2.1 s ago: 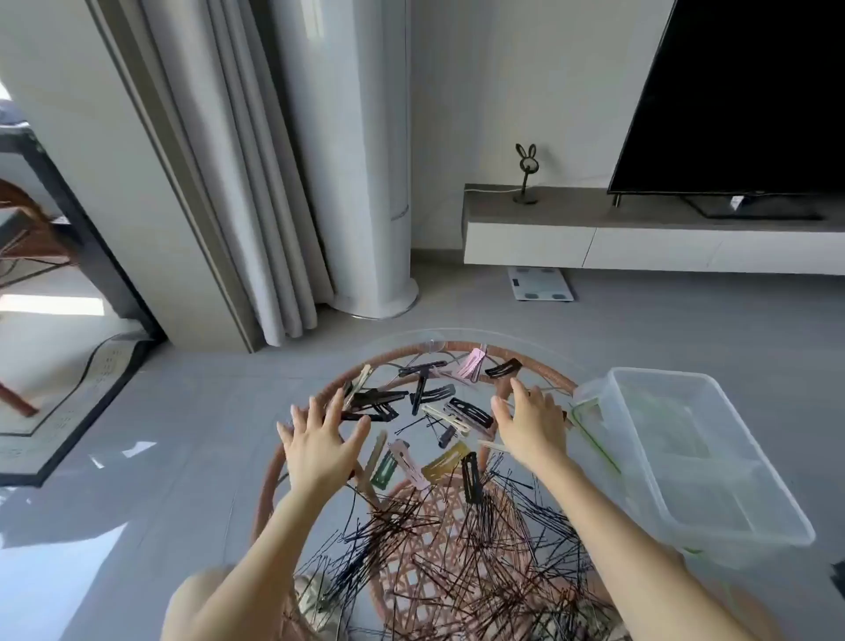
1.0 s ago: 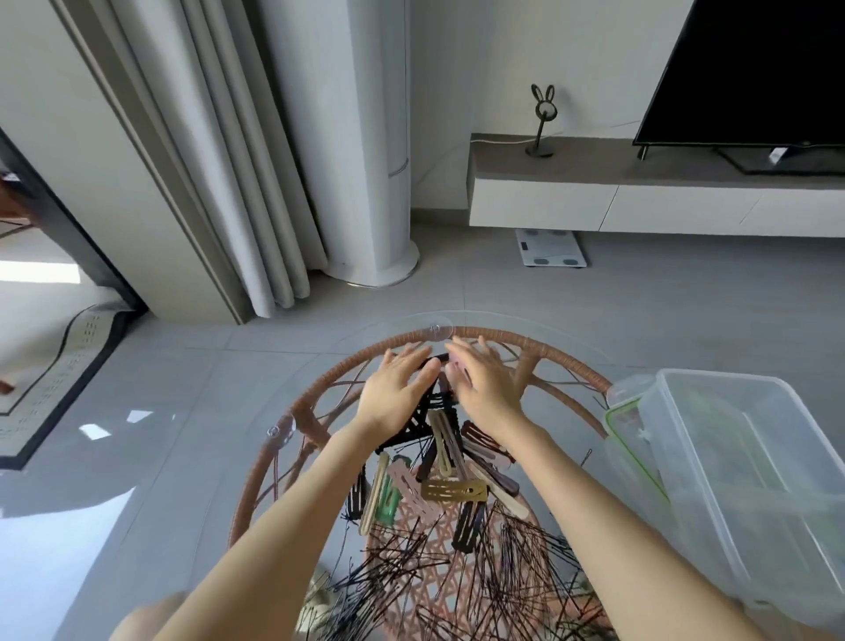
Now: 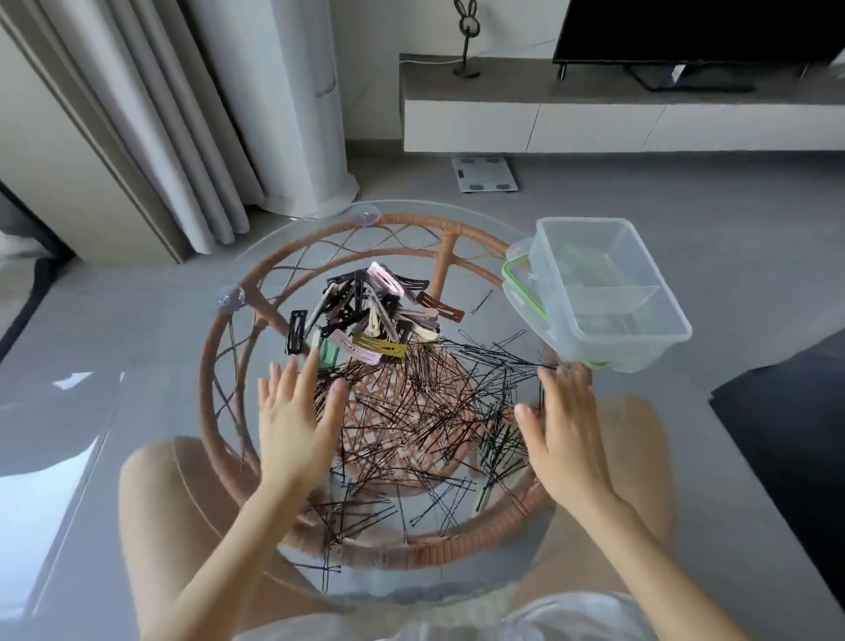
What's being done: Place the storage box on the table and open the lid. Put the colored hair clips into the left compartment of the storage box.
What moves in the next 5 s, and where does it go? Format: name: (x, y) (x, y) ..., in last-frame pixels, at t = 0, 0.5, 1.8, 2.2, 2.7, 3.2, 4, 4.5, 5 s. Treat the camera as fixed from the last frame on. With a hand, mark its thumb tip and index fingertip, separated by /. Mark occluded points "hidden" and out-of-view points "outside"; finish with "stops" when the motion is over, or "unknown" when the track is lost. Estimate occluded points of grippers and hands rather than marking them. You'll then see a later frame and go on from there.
clear plastic storage box: (607, 287) (607, 287) (607, 287) (607, 286) (560, 222) (445, 233) stops
bunch of colored hair clips: (370, 312) (370, 312) (370, 312) (370, 312) (370, 312) (370, 312) (357, 303) (365, 300) (390, 309)
bunch of black bobby pins: (416, 423) (415, 423) (402, 378) (401, 397) stops
left hand: (345, 382)/(318, 345) (380, 376)/(362, 333) (389, 382)/(366, 333) (391, 365)/(376, 322) (391, 309)/(382, 283) (341, 277)/(324, 261) (335, 289)/(333, 291) (335, 170)/(335, 188) (426, 204)/(420, 195)
right hand: (518, 399)/(538, 373) (470, 324)/(479, 299) (382, 414)/(418, 338) (544, 324)/(577, 296) (539, 307)/(562, 326) (469, 279)/(473, 259) (390, 288)/(393, 290) (446, 177)/(451, 194) (452, 212)/(446, 205)

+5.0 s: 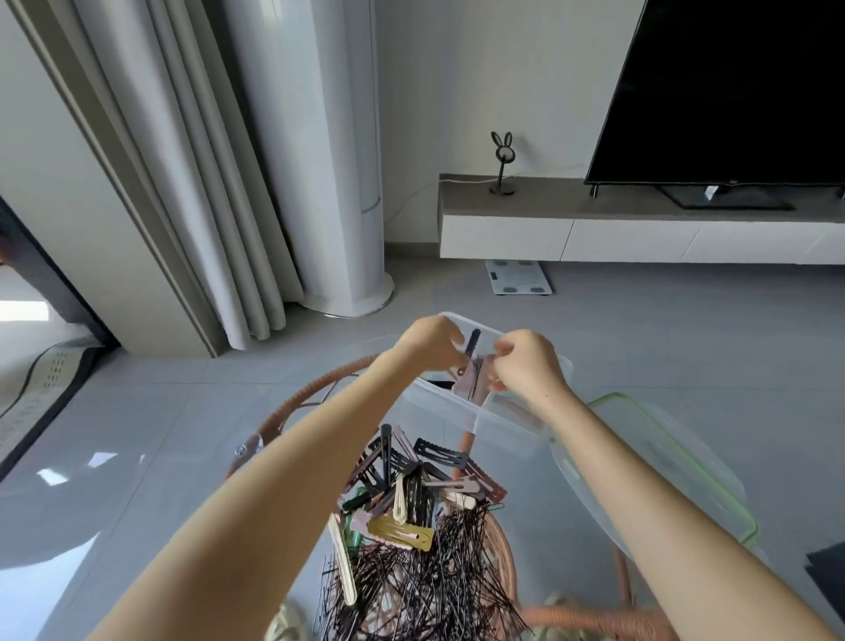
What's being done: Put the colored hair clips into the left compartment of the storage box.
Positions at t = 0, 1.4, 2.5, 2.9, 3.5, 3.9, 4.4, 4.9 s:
bunch of colored hair clips: (420, 476) (399, 440) (455, 379) stops
left hand: (465, 354)/(458, 339) (366, 406)/(362, 388) (418, 360)/(412, 353) (378, 511)/(338, 478) (374, 518)/(345, 529) (319, 513)/(312, 516) (380, 376)/(372, 390) (404, 372)/(408, 380)
right hand: (493, 364)/(486, 354) (461, 395)/(461, 386) (443, 449)/(444, 428) (374, 461)/(408, 427) (388, 472)/(409, 485) (432, 448)/(450, 454) (455, 350)/(469, 363) (451, 439)/(454, 432)

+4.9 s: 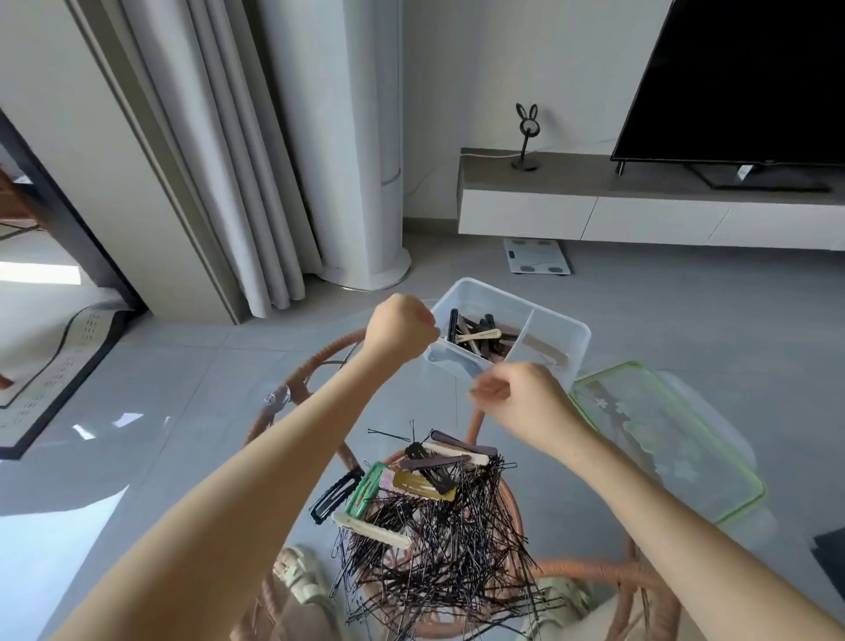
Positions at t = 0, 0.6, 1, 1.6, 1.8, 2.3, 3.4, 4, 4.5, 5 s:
mustard yellow hair clip: (424, 486) (424, 486) (424, 486) (424, 486) (424, 486) (424, 486) (410, 472) (430, 352) hidden hidden
green hair clip: (366, 489) (367, 489) (371, 477) (361, 438) (374, 396) (447, 331) stops
long cream hair clip: (374, 531) (374, 531) (374, 531) (374, 531) (374, 531) (374, 531) (374, 531) (374, 531) (374, 531) (374, 569)
left hand: (425, 331)/(429, 339) (365, 486)/(342, 458) (373, 492)/(352, 506) (371, 446)/(365, 446) (383, 399)/(381, 398) (434, 317)/(429, 314) (384, 426)/(388, 422) (390, 327)/(405, 328) (422, 330)/(417, 316) (375, 548)/(370, 533)
right hand: (469, 393)/(472, 388) (423, 468)/(437, 459) (446, 451)/(469, 459) (472, 409)/(469, 397) (498, 354)/(494, 357) (498, 312)/(496, 320) (447, 431)/(469, 464) (514, 325)/(503, 343) (484, 320)/(490, 317) (381, 555)/(390, 524)

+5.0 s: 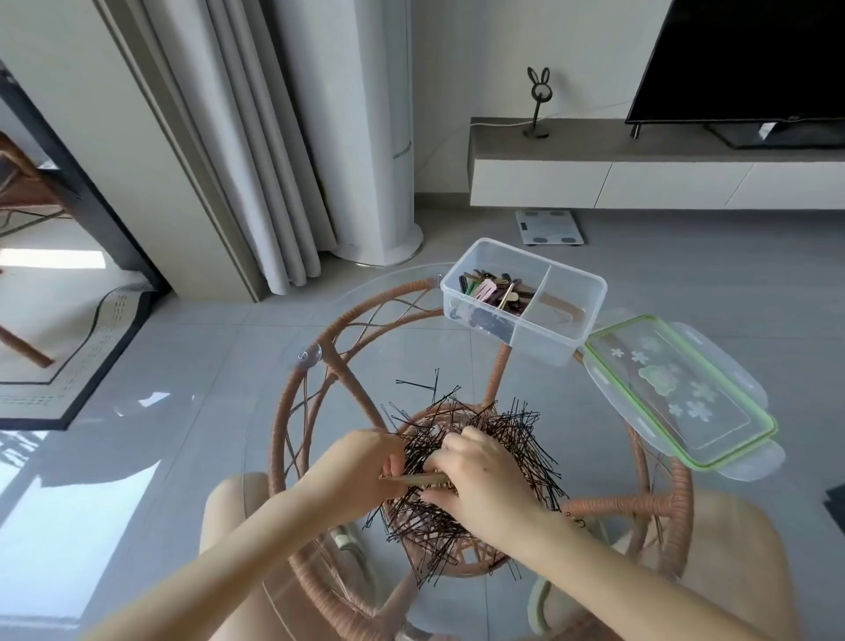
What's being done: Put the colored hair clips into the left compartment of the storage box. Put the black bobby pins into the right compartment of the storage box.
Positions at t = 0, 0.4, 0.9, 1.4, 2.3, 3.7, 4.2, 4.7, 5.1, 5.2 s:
clear plastic storage box: (523, 297) (523, 297) (521, 295) (500, 323) stops
bunch of black bobby pins: (462, 476) (462, 476) (462, 476) (474, 485) (467, 491) (463, 463) (466, 455) (466, 456) (468, 468) (468, 468)
long cream hair clip: (416, 480) (497, 327) hidden hidden hidden hidden hidden hidden hidden hidden
left hand: (410, 478)/(405, 467) (413, 369)/(411, 354) (439, 377)/(441, 355) (449, 417)/(458, 398) outside/(457, 495) (424, 492)/(408, 507) (441, 450)/(427, 455) (496, 401)/(482, 412) (546, 326)/(539, 333) (547, 328)/(537, 330)
right hand: (416, 484)/(422, 459) (524, 346)/(522, 350) (525, 316)/(541, 335) (548, 372)/(538, 365) (507, 638)/(532, 478) (531, 483)/(559, 513) (581, 333)/(615, 342) (559, 325)/(550, 328) (567, 337)/(574, 322) (566, 340)/(578, 325)

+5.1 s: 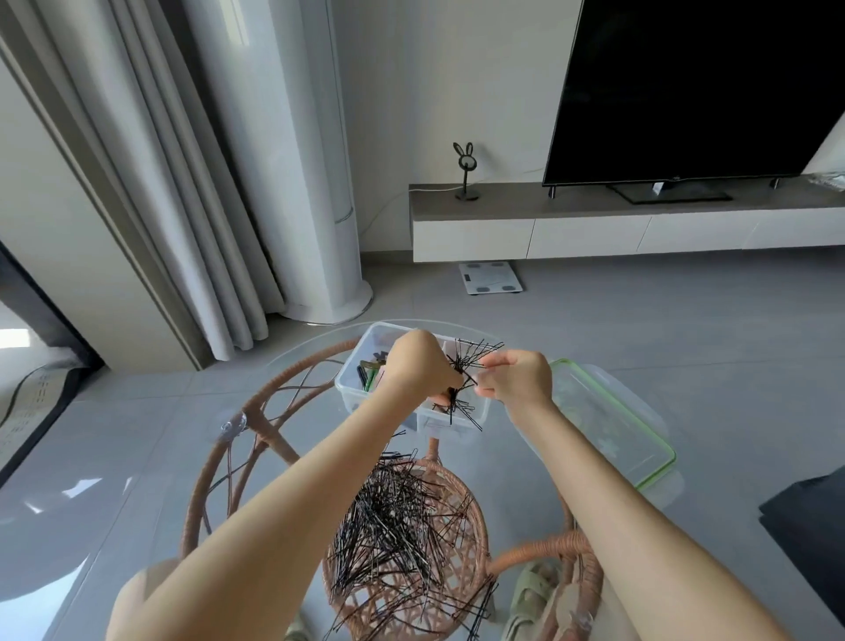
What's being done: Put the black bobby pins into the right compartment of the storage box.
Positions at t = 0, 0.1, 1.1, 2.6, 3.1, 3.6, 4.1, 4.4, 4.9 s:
left hand: (453, 377)/(449, 384) (456, 377)/(450, 380) (334, 439)/(336, 443) (362, 555)/(353, 541) (339, 519)/(333, 534) (349, 468)/(344, 484) (364, 445)/(359, 463) (410, 404)/(402, 420) (460, 388)/(445, 380)
right hand: (478, 384)/(480, 370) (478, 387)/(485, 373) (454, 507)/(466, 472) (427, 557)/(422, 533) (449, 529)/(448, 499) (472, 404)/(484, 383) (465, 366)/(466, 379) (521, 389)/(516, 409) (536, 453)/(532, 474)

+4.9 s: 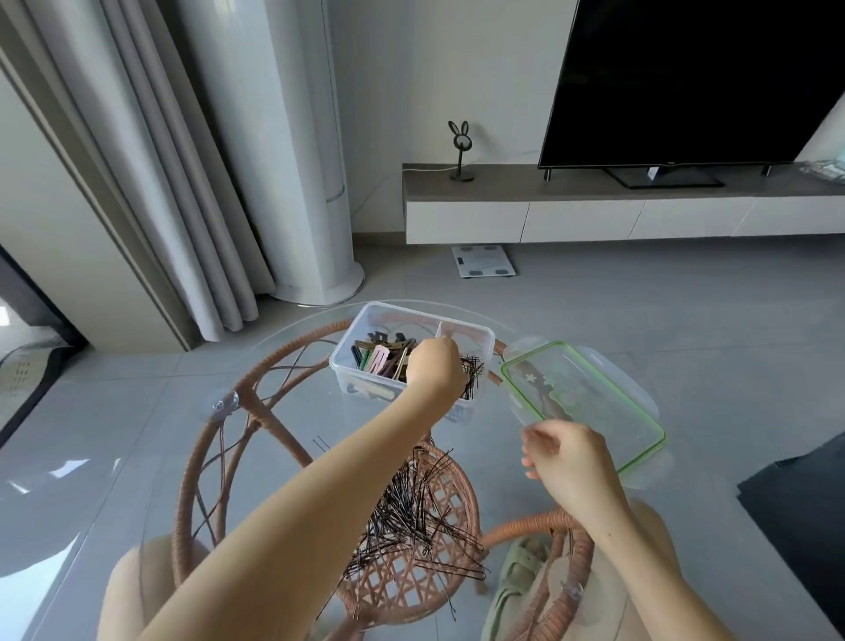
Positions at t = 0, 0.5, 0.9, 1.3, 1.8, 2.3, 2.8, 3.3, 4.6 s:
bunch of black bobby pins: (409, 509) (409, 509) (367, 507) (372, 521) (380, 532) (382, 496) (384, 503) (383, 497) (399, 511)
left hand: (456, 368)/(441, 360) (352, 418)/(348, 416) (363, 451)/(368, 430) (379, 569)/(332, 465) (383, 580)/(328, 470) (342, 535)/(346, 521) (320, 513)/(325, 493) (346, 450)/(348, 429) (462, 360)/(452, 364)
right hand: (531, 431)/(527, 452) (448, 479)/(463, 436) (382, 474)/(384, 452) (372, 446)/(374, 415) outside/(418, 478) (418, 524)/(412, 478) (443, 518)/(444, 470) (469, 389)/(479, 367) (531, 474)/(526, 460)

